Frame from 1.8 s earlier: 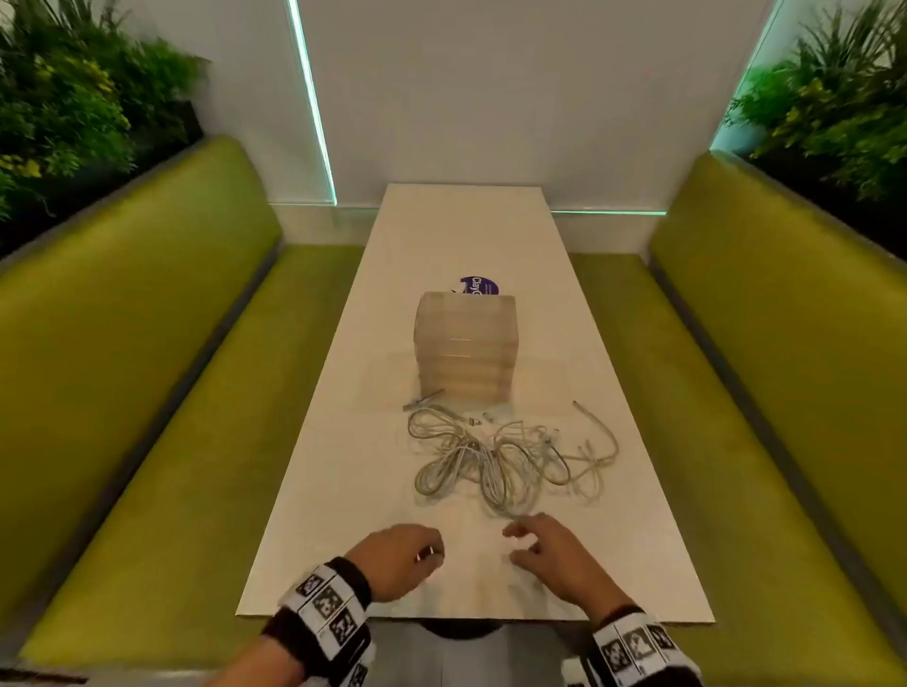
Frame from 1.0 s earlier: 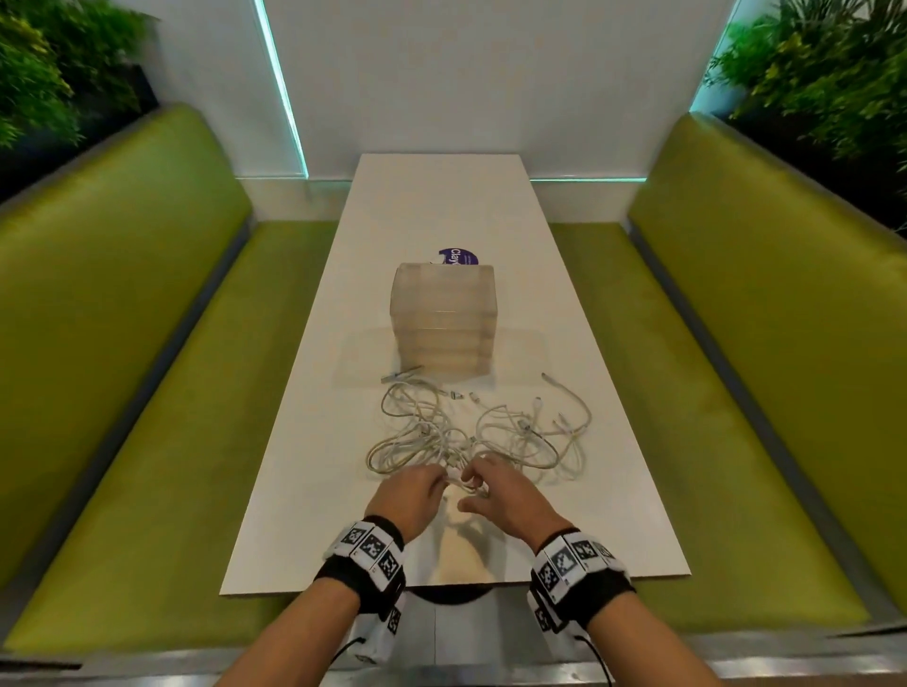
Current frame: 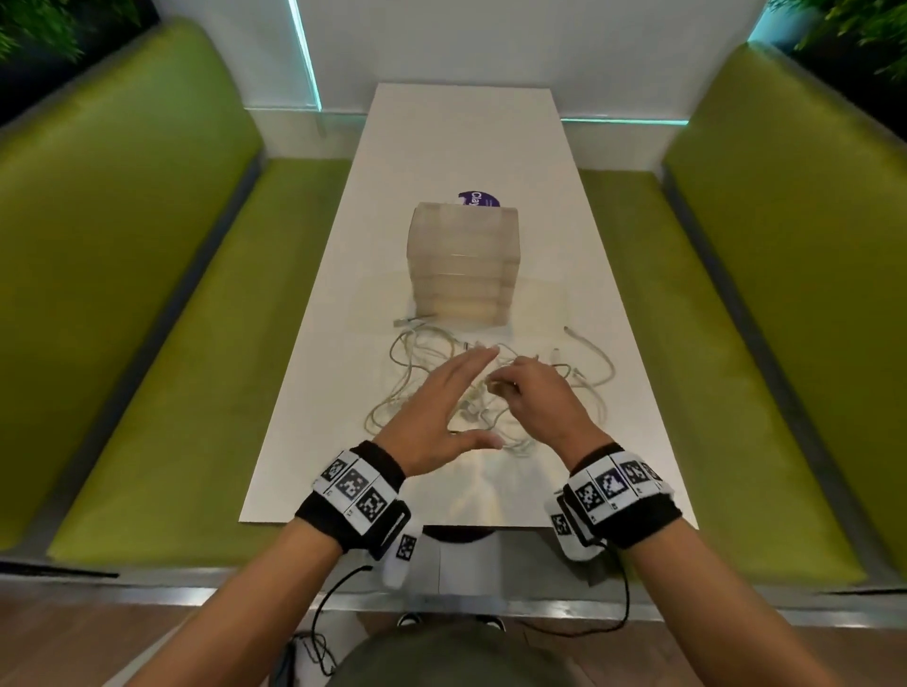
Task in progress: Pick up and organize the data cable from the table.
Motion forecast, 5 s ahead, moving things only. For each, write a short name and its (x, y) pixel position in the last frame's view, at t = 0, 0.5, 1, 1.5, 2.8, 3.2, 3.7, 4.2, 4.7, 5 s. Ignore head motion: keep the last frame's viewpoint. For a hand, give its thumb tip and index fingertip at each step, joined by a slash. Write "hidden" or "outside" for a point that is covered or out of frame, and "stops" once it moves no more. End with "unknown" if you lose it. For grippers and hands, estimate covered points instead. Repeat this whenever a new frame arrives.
yellowish data cable: (397, 401) (442, 380) (400, 387) (387, 439) (294, 503) (370, 493) (298, 400) (413, 413) (429, 393) (423, 372)
tangle of white data cables: (489, 397) (476, 399) (465, 399) (451, 413) (437, 412) (437, 412) (466, 396) (485, 401) (497, 399) (507, 386)
left hand: (503, 434)/(495, 353) (396, 344)/(409, 365) (342, 416)/(356, 367) (422, 468)/(422, 407) (105, 369)/(171, 361) (319, 408)/(362, 437) (147, 330)/(190, 347) (428, 376)/(425, 354) (435, 350)/(441, 343) (400, 306)/(411, 328)
right hand: (497, 381)/(485, 376) (528, 395)/(519, 398) (506, 374)/(486, 364) (433, 419)/(442, 400) (288, 545)/(278, 557) (324, 413)/(323, 435) (422, 434)/(425, 452) (413, 360)/(405, 381) (428, 371)/(420, 381) (417, 391)/(416, 395)

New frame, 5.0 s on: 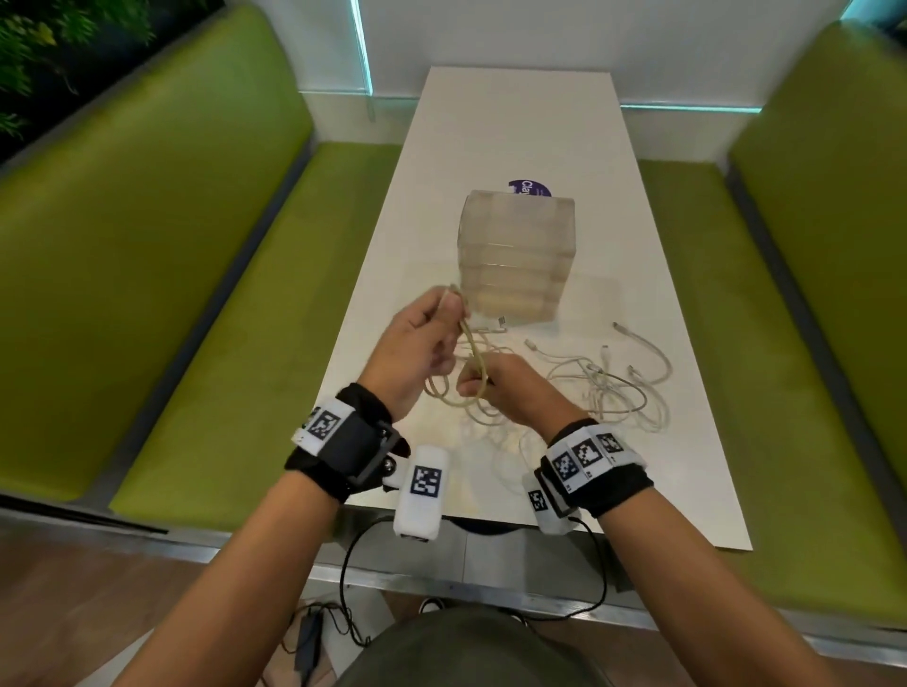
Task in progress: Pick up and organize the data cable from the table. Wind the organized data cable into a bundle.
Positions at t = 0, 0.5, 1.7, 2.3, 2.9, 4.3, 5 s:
yellowish data cable: (475, 365) (421, 367) (419, 398) (471, 443) (486, 495) (473, 480) (439, 473)
tangle of white data cables: (560, 385) (538, 383) (520, 393) (543, 407) (551, 392) stops
left hand: (457, 297)/(467, 320) (425, 288)/(412, 327) (420, 334)/(397, 361) (478, 413)/(451, 433) (491, 455)/(494, 448) (411, 368)/(419, 376) (430, 365)/(443, 379)
right hand: (464, 383)/(462, 387) (476, 350)/(459, 347) (535, 351)/(517, 340) (507, 411)/(479, 357) (506, 453)/(510, 453) (495, 546)/(480, 512) (536, 440)/(539, 442)

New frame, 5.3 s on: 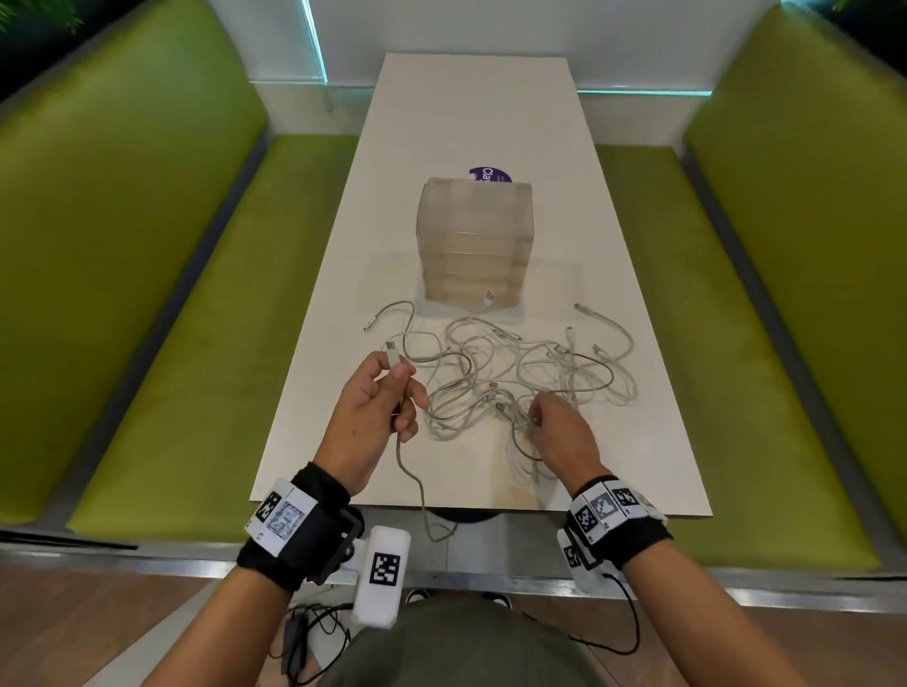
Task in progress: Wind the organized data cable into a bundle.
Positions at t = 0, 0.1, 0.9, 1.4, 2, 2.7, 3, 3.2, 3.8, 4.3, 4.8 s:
yellowish data cable: (411, 475) (412, 474) (415, 486) (436, 471) (451, 460) (455, 428) (394, 414) (398, 435) (411, 495) (402, 402) (392, 412)
tangle of white data cables: (510, 377) (509, 376) (508, 379) (508, 375) (520, 376) (502, 379) (481, 374) (485, 377) (484, 372) (475, 363) (477, 372)
left hand: (402, 364)/(411, 378) (406, 365)/(413, 378) (423, 376)/(444, 379) (459, 377)/(462, 386) (465, 368)/(476, 373) (432, 309)/(446, 317) (375, 266)/(397, 278) (459, 319)/(468, 331) (460, 309)/(469, 319) (389, 258)/(400, 278) (459, 306)/(456, 329)
right hand: (535, 429)/(533, 420) (532, 426)/(533, 420) (545, 405)/(546, 407) (524, 365)/(535, 386) (540, 323)/(540, 317) (490, 380)/(490, 381) (514, 342)/(501, 352) (494, 326)/(487, 342) (467, 333)/(473, 354) (495, 339)/(492, 359) (474, 343)/(477, 346)

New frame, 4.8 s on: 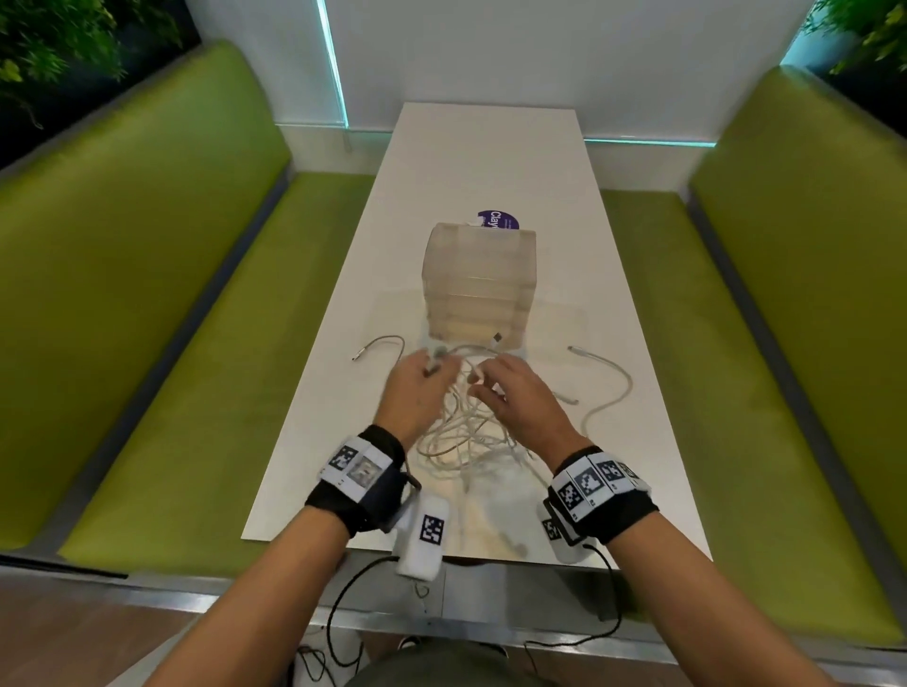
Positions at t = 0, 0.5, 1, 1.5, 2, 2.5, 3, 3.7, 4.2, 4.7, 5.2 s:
yellowish data cable: (386, 458) (376, 468) (386, 493) (385, 499) (380, 511) (391, 511) (391, 507) (413, 499) (434, 496) (431, 496) (434, 487)
tangle of white data cables: (471, 425) (470, 432) (468, 444) (487, 441) (491, 438) (496, 432) (495, 427) (488, 426) (491, 435) stops
left hand: (458, 353)/(454, 376) (446, 372)/(438, 401) (436, 379)/(455, 382) (407, 379)/(418, 404) (416, 405)/(426, 429) (424, 402)/(425, 425) (408, 394)/(418, 423) (437, 407)/(453, 424) (466, 406)/(491, 401) (463, 409)/(479, 424) (451, 383)/(476, 391)
right hand: (473, 388)/(476, 390) (459, 383)/(450, 361) (453, 414)/(450, 408) (446, 566)/(439, 558) (510, 559)/(500, 558) (446, 536)/(437, 486) (516, 493)/(505, 483) (518, 458)/(502, 449) (474, 392)/(483, 378) (477, 383)/(482, 376) (484, 376)/(474, 349)

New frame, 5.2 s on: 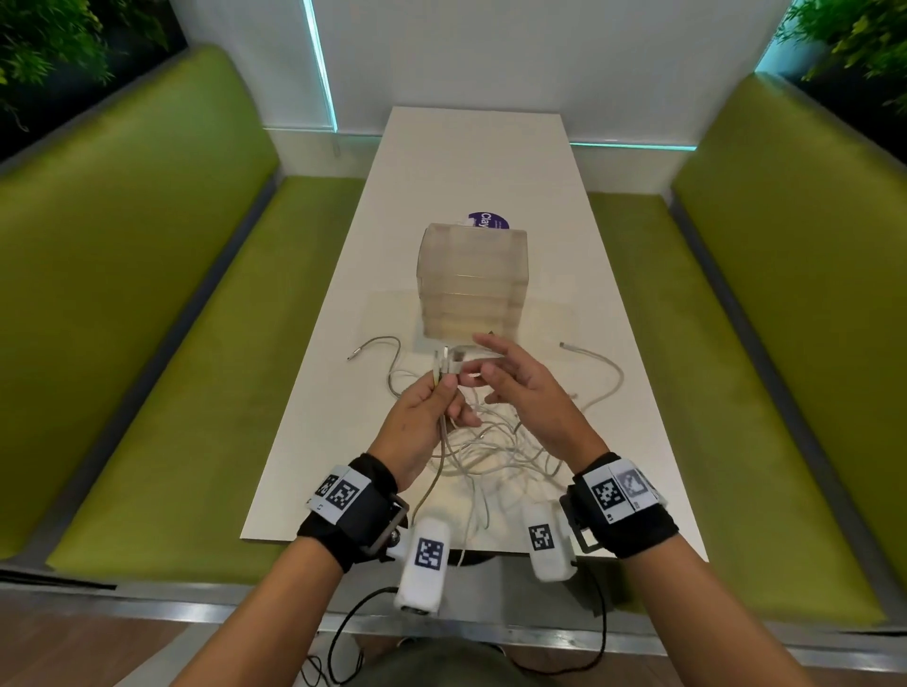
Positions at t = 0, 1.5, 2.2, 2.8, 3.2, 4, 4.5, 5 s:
yellowish data cable: (435, 477) (394, 464) (404, 474) (396, 481) (397, 482) (429, 473) (420, 470) (349, 448)
tangle of white data cables: (489, 432) (503, 421) (509, 425) (503, 426) (502, 426) (487, 437) (482, 438) (473, 418)
left hand: (450, 376)/(474, 383) (421, 362)/(429, 373) (428, 362)/(439, 381) (418, 368)/(431, 389) (422, 371)/(431, 390) (436, 358)/(468, 364) (418, 349)/(446, 364) (323, 327)/(337, 339)
right hand: (481, 369)/(471, 343) (469, 491)/(462, 489) (448, 511)/(435, 457) (616, 414)/(598, 404) (576, 442)/(583, 432) (462, 375)/(442, 369) (433, 399)/(455, 348) (482, 421)/(482, 441)

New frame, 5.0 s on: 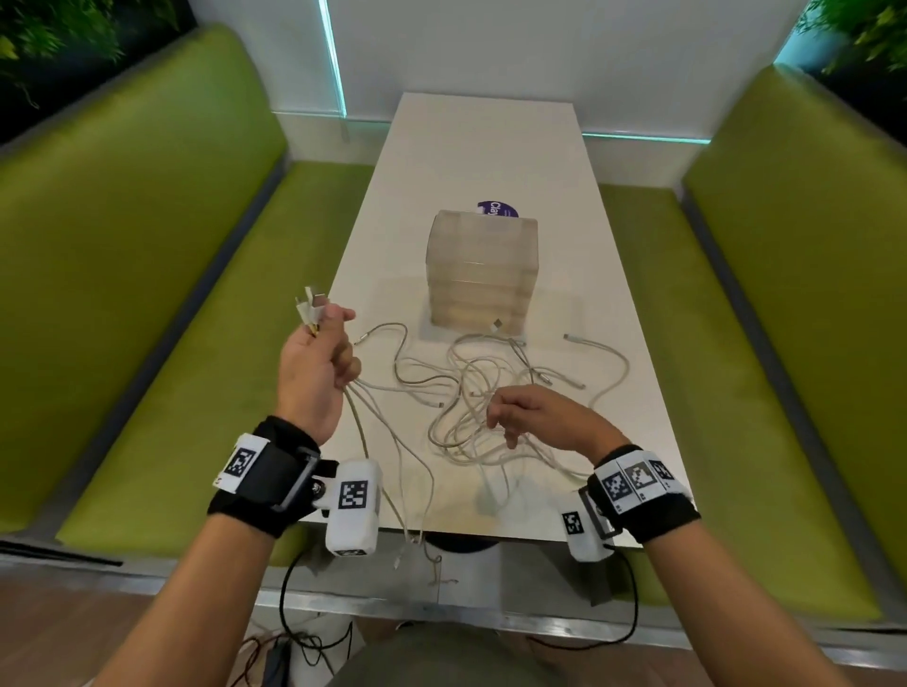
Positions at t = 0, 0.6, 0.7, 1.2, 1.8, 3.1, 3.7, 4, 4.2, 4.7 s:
yellowish data cable: (359, 429) (414, 468) (405, 451) (391, 454) (403, 452) (352, 428) (364, 443) (370, 454) (370, 468) (378, 482)
tangle of white data cables: (482, 404) (488, 412) (478, 406) (477, 408) (475, 407) (486, 402) (497, 406) (503, 408) (507, 410) (496, 409)
left hand: (334, 309)/(348, 321) (434, 352)/(452, 365) (403, 331)/(420, 349) (423, 349)/(431, 367) (430, 342)/(432, 365) (369, 315)/(371, 332) (384, 328)/(384, 348) (407, 344)/(401, 363) (426, 370)/(418, 386) (459, 412)/(444, 426)
right hand: (489, 407)/(490, 427) (440, 396)/(456, 416) (451, 408)/(464, 423) (484, 366)/(479, 385) (489, 384)/(491, 400) (521, 395)/(528, 406) (506, 417)/(507, 421) (484, 500)/(489, 496) (490, 524)/(482, 499) (466, 439)/(464, 440)

